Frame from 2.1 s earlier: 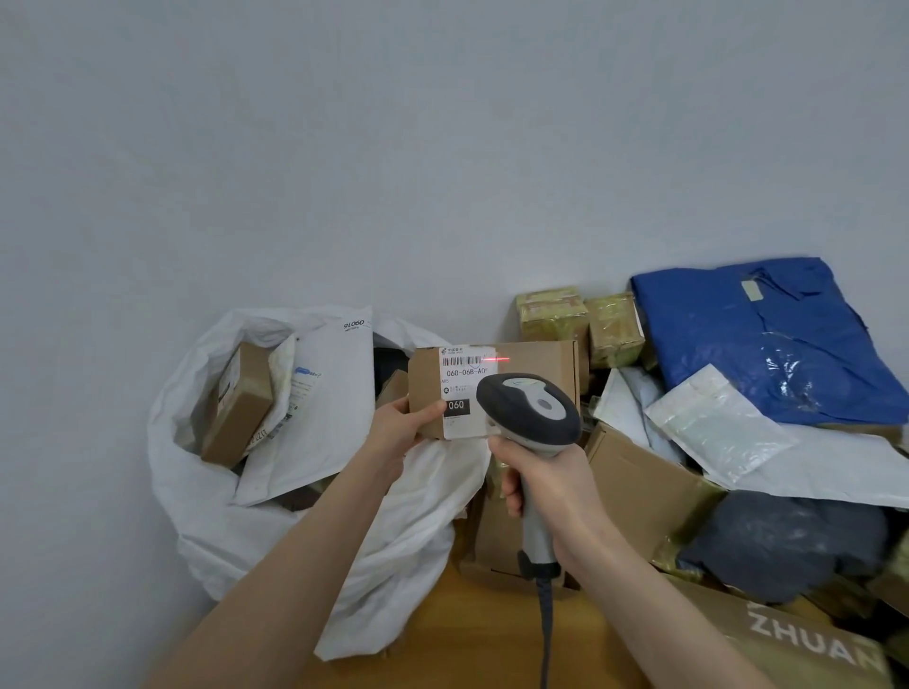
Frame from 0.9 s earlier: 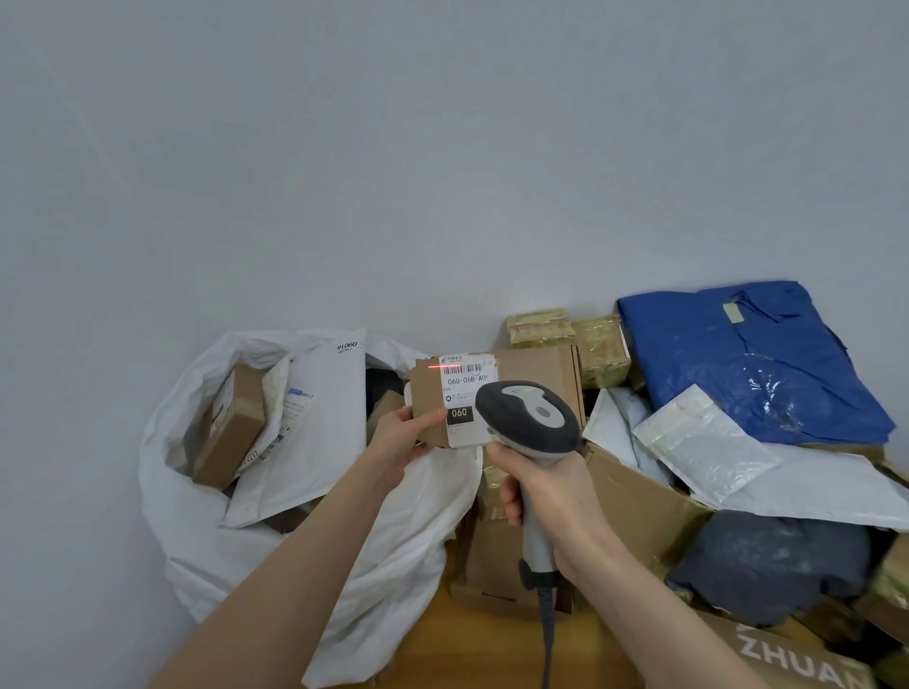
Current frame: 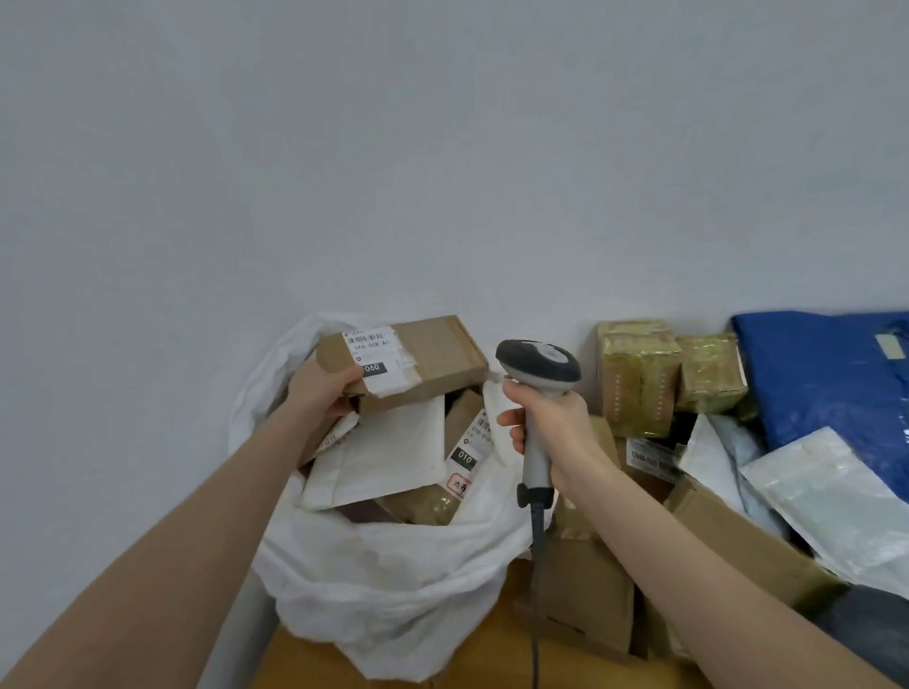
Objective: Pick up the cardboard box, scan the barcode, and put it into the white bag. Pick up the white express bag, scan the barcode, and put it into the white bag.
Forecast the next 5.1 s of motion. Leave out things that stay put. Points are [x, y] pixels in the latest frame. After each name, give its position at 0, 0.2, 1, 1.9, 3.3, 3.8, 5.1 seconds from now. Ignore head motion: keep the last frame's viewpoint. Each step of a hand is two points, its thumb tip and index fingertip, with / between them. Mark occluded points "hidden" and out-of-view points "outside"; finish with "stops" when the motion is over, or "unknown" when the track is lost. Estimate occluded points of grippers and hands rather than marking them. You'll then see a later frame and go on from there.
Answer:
handheld barcode scanner: [538, 386] [518, 391] [738, 466] outside [781, 491] [781, 526] [759, 578]
small white express bag: [831, 500] [831, 500] [831, 500] [826, 444] [672, 451] [638, 426] [618, 415]
left hand: [363, 369]/[349, 361] [413, 385]/[394, 359] [626, 402]/[629, 379] [747, 412]/[777, 408] [633, 423]/[632, 416] [604, 440]/[605, 434] [582, 428]/[581, 423]
right hand: [502, 385]/[507, 395] [484, 388]/[491, 395] [696, 442]/[693, 456] outside [720, 495]/[736, 497] [722, 518]/[732, 541] [694, 585]/[724, 625]

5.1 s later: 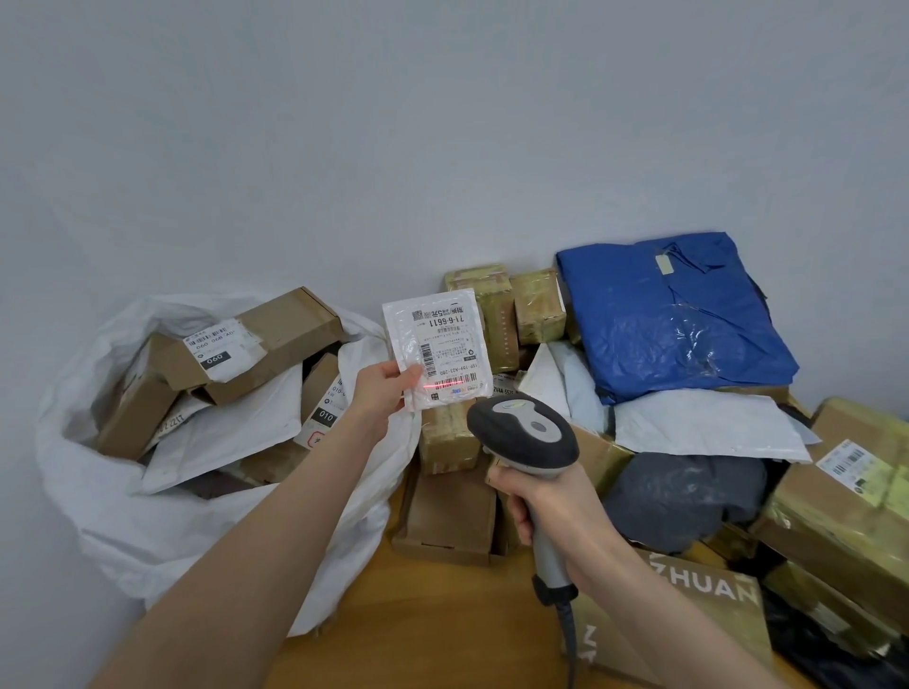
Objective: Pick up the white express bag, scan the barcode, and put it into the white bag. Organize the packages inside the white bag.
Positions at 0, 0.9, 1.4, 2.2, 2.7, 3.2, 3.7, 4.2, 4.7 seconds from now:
handheld barcode scanner: [530, 455] [473, 395] [394, 396] [358, 330] [349, 258] [337, 298] [333, 292] [300, 217] [287, 228]
flat cardboard box with 060 label: [250, 345] [250, 345] [250, 345] [250, 345] [271, 347] [253, 367] [230, 353] [213, 395] [213, 395]
small white express bag: [439, 348] [370, 339] [285, 387] [270, 413] stops
large white woven sack: [220, 469] [220, 469] [220, 469] [248, 466] [251, 432] [239, 432] [241, 422] [197, 384] [224, 383]
left hand: [418, 367]/[419, 363] [349, 357]/[353, 360] [292, 427]/[278, 376] [285, 365]/[276, 375] [305, 318]/[300, 287] [285, 380]/[289, 334] [286, 358]/[299, 315] [256, 311]/[237, 290] [201, 238]/[195, 233]
right hand: [485, 472]/[504, 497] [435, 409]/[445, 421] [347, 405]/[384, 406] [325, 347]/[338, 344] [321, 273]/[337, 271] [327, 319]/[341, 310] [321, 317]/[335, 304] [293, 249]/[294, 240] [271, 257]/[283, 241]

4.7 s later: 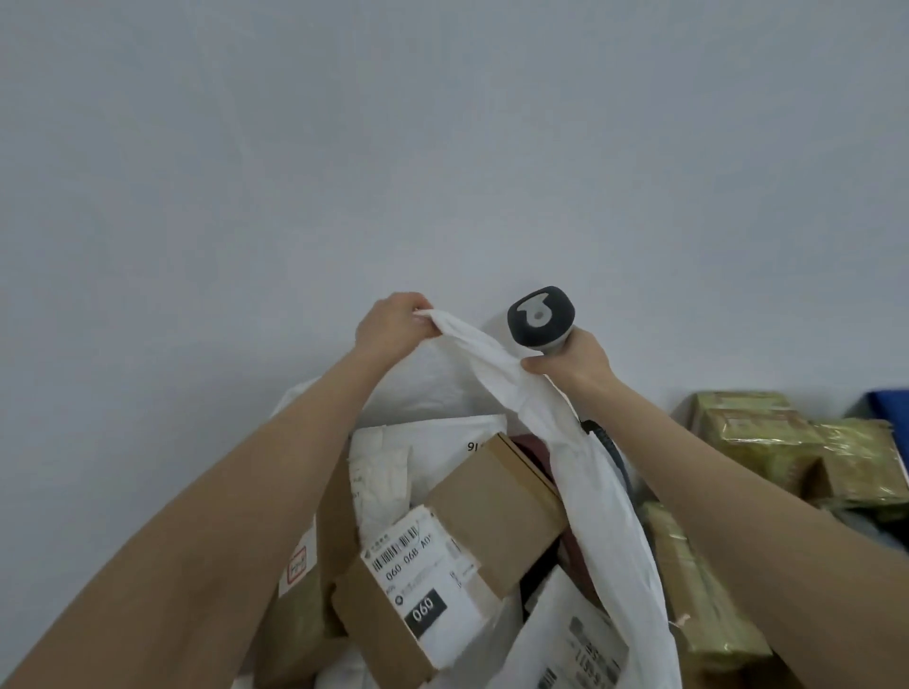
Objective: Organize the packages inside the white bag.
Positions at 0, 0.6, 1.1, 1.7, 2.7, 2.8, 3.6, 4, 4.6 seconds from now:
handheld barcode scanner: [547, 331] [429, 388] [438, 409] [606, 501] [524, 620] [538, 601] [705, 560] [656, 544] [613, 440]
large white woven sack: [462, 526] [458, 572] [467, 589] [471, 650] outside [470, 684] outside outside [435, 637]
left hand: [441, 328]/[433, 320] [299, 453]/[262, 470] [283, 448]/[263, 438] [477, 533]/[455, 495] [232, 612]/[244, 606] [226, 629]/[223, 612] [423, 559]/[394, 543] outside/[509, 644] [373, 491]/[336, 453]
right hand: [524, 364]/[535, 344] [406, 418]/[419, 407] [416, 437]/[426, 429] [562, 522]/[588, 527] outside/[493, 662] [481, 645]/[500, 626] [637, 566]/[660, 572] [589, 572]/[617, 559] [575, 468]/[606, 451]

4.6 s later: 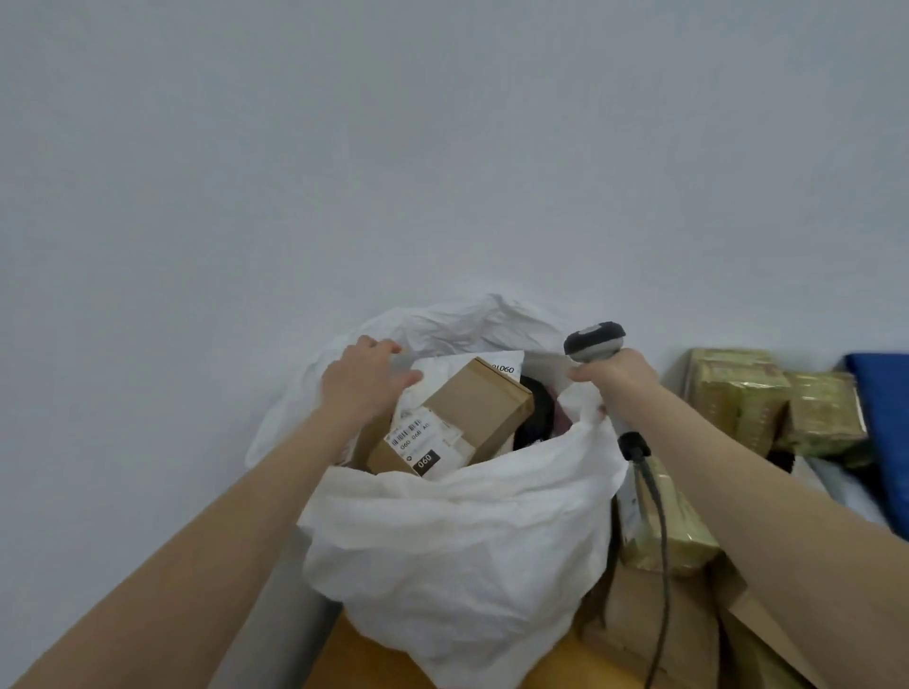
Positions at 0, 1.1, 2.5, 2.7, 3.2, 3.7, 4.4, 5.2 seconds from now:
handheld barcode scanner: [599, 355] [561, 358] [563, 362] [561, 366] [594, 222] [579, 231] [595, 351] [513, 371]
large white woven sack: [454, 490] [449, 475] [465, 464] [460, 467] [449, 404] [440, 400] [468, 444] [461, 443]
left hand: [420, 371]/[395, 349] [360, 359]/[353, 369] [366, 391]/[333, 361] [358, 360]/[338, 357] [305, 219]/[306, 229] [274, 211]/[277, 221] [321, 365]/[297, 320] [452, 437]/[451, 393]
right hand: [568, 371]/[596, 368] [550, 382]/[562, 382] [547, 375]/[563, 376] [554, 391]/[566, 382] [570, 259]/[581, 244] [560, 270]/[565, 263] [591, 378]/[599, 375] [502, 390]/[510, 392]

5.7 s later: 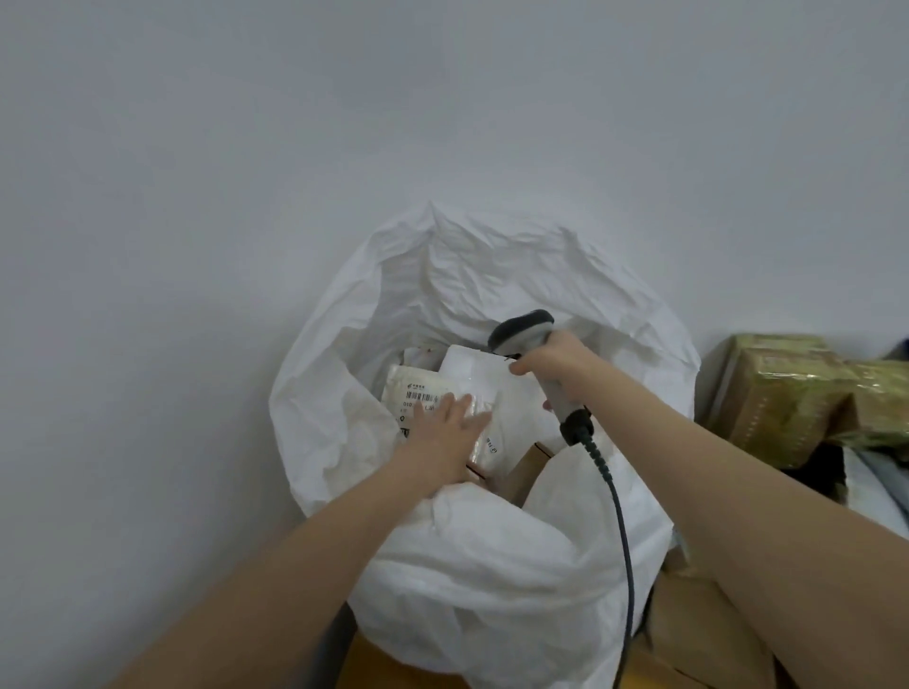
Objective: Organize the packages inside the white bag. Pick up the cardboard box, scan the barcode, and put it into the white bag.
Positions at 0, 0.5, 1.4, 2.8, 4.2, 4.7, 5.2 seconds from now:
handheld barcode scanner: [531, 349] [505, 364] [543, 346] [754, 540] outside outside outside
white envelope marked 09016: [504, 405] [504, 405] [497, 403] [520, 433] [545, 423] stops
small off-white padded mailer: [433, 415] [427, 409] [399, 393] stops
left hand: [482, 476]/[483, 405] [499, 462]/[488, 394] [475, 414]/[460, 364] [591, 479]/[546, 426] outside/[841, 535] outside outside
right hand: [511, 370]/[528, 353] [493, 385]/[503, 381] [524, 364]/[535, 361] [713, 559]/[723, 562] outside outside outside

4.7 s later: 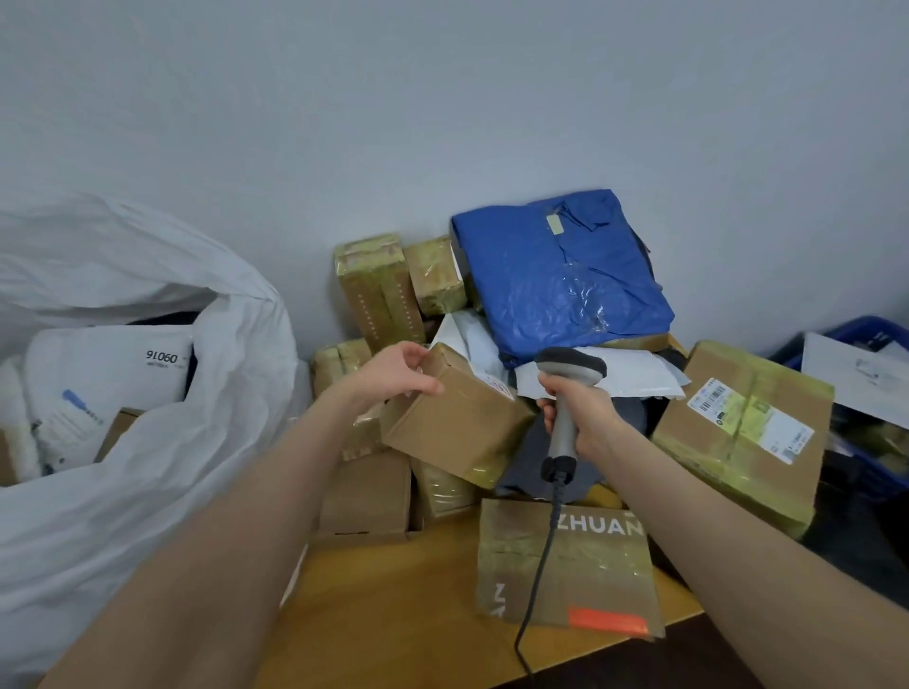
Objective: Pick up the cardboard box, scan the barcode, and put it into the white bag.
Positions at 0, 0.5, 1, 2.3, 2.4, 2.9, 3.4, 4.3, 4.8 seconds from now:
handheld barcode scanner: [570, 388] [588, 361] [564, 414] [599, 384] [592, 401] [557, 465] [568, 473] [586, 475] [589, 478]
cardboard box with yellow tape on one end: [457, 418] [491, 383] [485, 428] [488, 372] [481, 371] [480, 376] [476, 377] [484, 378] [490, 379]
left hand: [443, 390]/[432, 353] [482, 418]/[479, 349] [445, 429]/[401, 425] [429, 386]/[392, 354] [422, 382]/[386, 354] [414, 378]/[383, 355] stops
right hand: [536, 379]/[541, 389] [551, 342]/[555, 361] [532, 403]/[539, 418] [564, 386]/[575, 391] [553, 408]/[559, 417] [523, 485]/[538, 521] [534, 492]/[555, 536] [547, 496]/[555, 519] [550, 500]/[569, 539]

